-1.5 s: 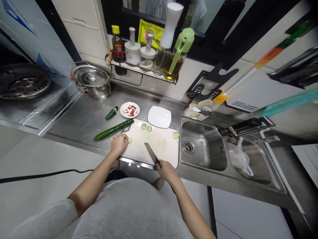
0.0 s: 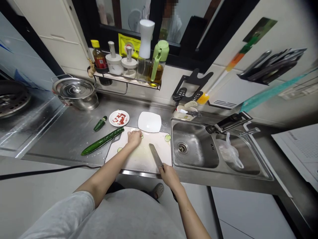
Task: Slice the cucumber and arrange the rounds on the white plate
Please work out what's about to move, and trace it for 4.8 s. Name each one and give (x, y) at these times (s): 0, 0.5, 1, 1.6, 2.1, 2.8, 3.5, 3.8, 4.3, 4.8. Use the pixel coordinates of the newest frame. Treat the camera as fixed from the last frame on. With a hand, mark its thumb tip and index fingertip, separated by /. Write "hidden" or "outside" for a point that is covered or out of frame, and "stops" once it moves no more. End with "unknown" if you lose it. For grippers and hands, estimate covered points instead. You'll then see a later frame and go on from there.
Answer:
kitchen knife: (157, 157) (153, 158) (143, 161) (142, 161) (141, 160) (142, 161) (149, 160) stops
cucumber slice: hidden (135, 151) (132, 151) (133, 151) (133, 151) (133, 151) (133, 152) (134, 152) (128, 150) (121, 149)
left hand: (139, 136)/(141, 137) (133, 150)/(134, 149) (129, 150)/(131, 148) (130, 151)/(131, 149) (130, 151)/(131, 148) (130, 150)/(132, 148) (130, 149)/(131, 150) (132, 150)/(134, 151) (126, 149)/(127, 150) (120, 148)/(120, 148)
right hand: (161, 167)/(161, 169) (158, 167)/(158, 169) (151, 168)/(151, 170) (150, 170)/(150, 170) (149, 169)/(148, 169) (150, 169)/(149, 169) (155, 170)/(156, 172) stops

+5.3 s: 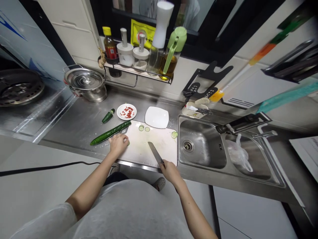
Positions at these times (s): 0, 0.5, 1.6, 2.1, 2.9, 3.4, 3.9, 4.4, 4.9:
kitchen knife: (156, 154) (161, 154) (156, 153) (151, 155) (150, 154) (148, 152) (148, 152) (150, 153) (152, 156)
cucumber slice: (147, 129) (149, 129) (143, 144) stops
left hand: (128, 139)/(128, 140) (147, 128)/(148, 128) (140, 142)/(141, 141) stops
right hand: (162, 164)/(161, 166) (165, 164)/(165, 166) (162, 162)/(161, 163) (158, 164)/(157, 164) (157, 164)/(156, 164) (156, 164)/(154, 162) (156, 163)/(154, 161) (157, 165)/(155, 163) (159, 167)/(158, 167)

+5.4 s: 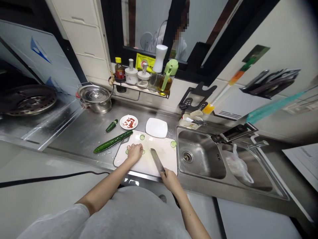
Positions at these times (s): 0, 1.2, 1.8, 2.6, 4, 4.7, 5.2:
kitchen knife: (158, 162) (156, 163) (159, 164) (159, 163) (153, 163) (151, 164) (150, 163)
cucumber slice: (143, 152) (129, 151) hidden hidden hidden hidden hidden
cucumber slice: (142, 137) (142, 137) (142, 137) (142, 137) (141, 153) stops
left hand: (141, 150)/(142, 150) (126, 150)/(127, 151) (139, 140)/(139, 139) (142, 137)/(142, 136) (139, 151)/(140, 150) stops

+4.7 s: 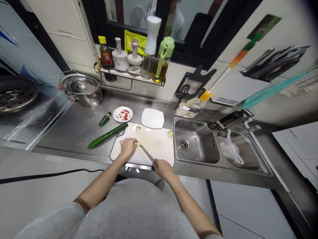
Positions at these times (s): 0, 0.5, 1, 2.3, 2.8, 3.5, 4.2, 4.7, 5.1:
kitchen knife: (149, 155) (148, 154) (146, 153) (148, 154) (153, 158) (155, 154) stops
cucumber slice: (139, 145) (138, 144) (138, 144) (139, 145) (140, 145) (125, 144) hidden hidden hidden
left hand: (136, 143)/(137, 143) (136, 143)/(137, 143) (136, 143)/(137, 143) (136, 144)/(137, 143) (137, 143)/(139, 144) (123, 142)/(124, 142) (133, 136)/(133, 135) (137, 128)/(138, 128) (137, 129)/(138, 129)

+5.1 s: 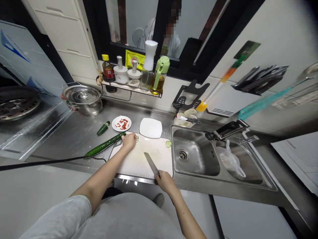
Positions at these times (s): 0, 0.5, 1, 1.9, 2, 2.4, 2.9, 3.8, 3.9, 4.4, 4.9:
kitchen knife: (152, 165) (151, 164) (147, 165) (144, 162) (144, 162) (144, 161) (145, 161) (153, 160) stops
cucumber slice: (136, 138) (138, 151) (136, 153) (137, 153) (137, 153) (137, 153) (137, 153) (124, 155) hidden hidden hidden
left hand: (134, 138)/(136, 138) (135, 149)/(136, 148) (133, 152)/(135, 151) (133, 152)/(135, 151) (133, 152)/(135, 151) (133, 152)/(135, 151) (134, 152)/(136, 151) (120, 152)/(123, 153) (123, 151)/(126, 150) (137, 142)/(139, 138) (136, 139)/(137, 138)
right hand: (157, 175)/(156, 176) (157, 174)/(157, 176) (153, 174)/(153, 176) (152, 173)/(150, 171) (152, 173)/(150, 171) (152, 172)/(150, 170) (153, 172)/(151, 171) (158, 170)/(156, 171) stops

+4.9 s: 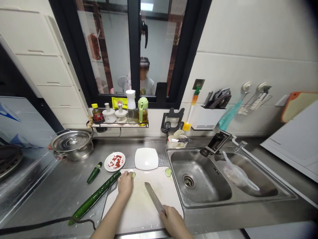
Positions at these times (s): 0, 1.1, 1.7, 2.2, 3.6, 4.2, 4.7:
kitchen knife: (155, 199) (155, 201) (153, 201) (146, 205) (141, 205) (141, 205) (147, 212)
cucumber slice: (133, 175) (133, 175) (136, 193) (133, 196) stops
left hand: (131, 176)/(132, 174) (131, 174)/(132, 174) (133, 191)/(134, 187) (129, 194)/(131, 191) stops
right hand: (164, 212)/(161, 215) (162, 214)/(161, 218) (160, 214)/(160, 218) (155, 218)/(156, 221) (153, 221)/(151, 221) (153, 223)/(151, 221) (158, 227)/(157, 228)

